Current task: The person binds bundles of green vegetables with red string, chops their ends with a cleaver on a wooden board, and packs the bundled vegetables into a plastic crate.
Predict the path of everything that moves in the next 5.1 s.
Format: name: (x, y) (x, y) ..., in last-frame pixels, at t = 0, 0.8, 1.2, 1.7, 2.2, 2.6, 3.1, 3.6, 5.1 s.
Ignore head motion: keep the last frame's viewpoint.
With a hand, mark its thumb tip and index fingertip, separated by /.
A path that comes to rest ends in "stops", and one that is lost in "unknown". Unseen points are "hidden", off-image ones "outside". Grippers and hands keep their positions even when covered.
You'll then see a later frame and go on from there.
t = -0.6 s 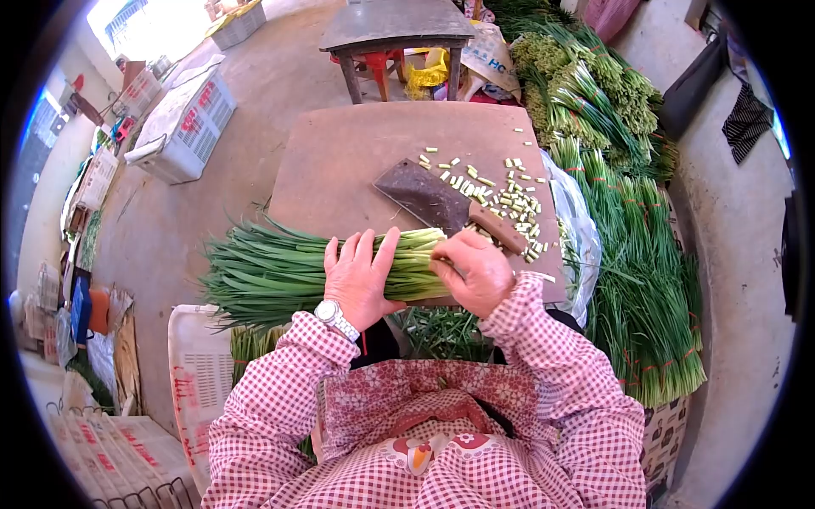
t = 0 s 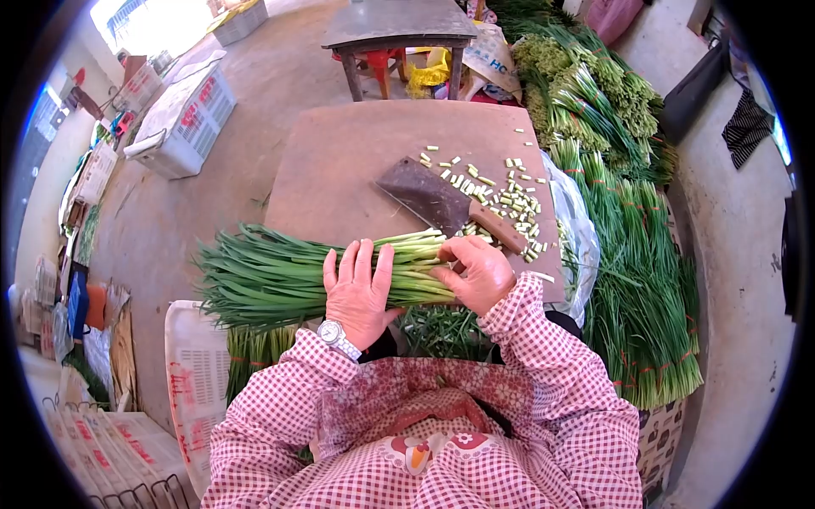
bundle of green chives with red tie: (323, 275) (328, 282) (325, 291) (327, 283) (322, 294) (308, 295) (311, 292) (327, 320) (324, 273)
cleaver with wooden handle: (444, 202) (444, 202) (444, 202) (444, 202) (444, 202) (444, 202) (444, 202) (444, 202) (475, 203)
single green chive stalk: hidden (437, 285) (568, 289) hidden hidden hidden hidden hidden hidden
left hand: (396, 312)/(386, 246) (401, 310)/(386, 259) (397, 318)/(386, 266) (366, 316)/(353, 253) (358, 319)/(349, 273) (353, 317)/(349, 275) (356, 317)/(357, 272) (395, 353)/(410, 285) (415, 285)/(392, 209)
right hand: (438, 272)/(443, 255) (465, 293)/(468, 287) (682, 289)/(684, 291) (706, 234)/(703, 228) (450, 261)/(452, 243) (413, 291)/(426, 276) (432, 294)/(442, 293) (491, 262)/(493, 237) (481, 269)/(494, 240)

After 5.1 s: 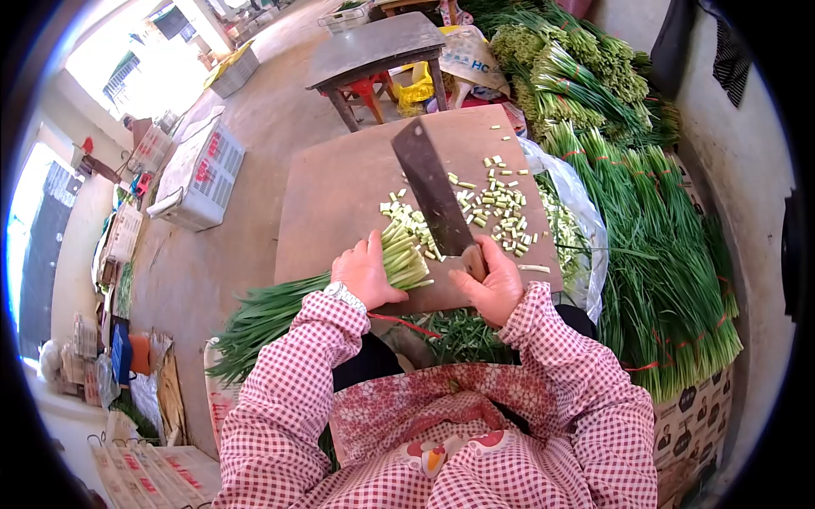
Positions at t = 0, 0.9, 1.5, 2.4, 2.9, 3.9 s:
bundle of green chives with red tie: (318, 296) (307, 298) (307, 293) (309, 291) (325, 332) (236, 371)
cleaver with wooden handle: (442, 210) (441, 261) (433, 251) (406, 221) (427, 213) (357, 330)
left hand: (403, 297)/(372, 230) (397, 284)/(376, 250) (397, 283)/(383, 246) (394, 280)/(382, 247) (398, 358)/(380, 313) (225, 400)/(260, 351)
right hand: (452, 273)/(463, 242) (469, 300)/(466, 270) (465, 292)/(468, 262) (428, 252)/(427, 232) (436, 242)/(436, 214) (343, 460)/(309, 378)

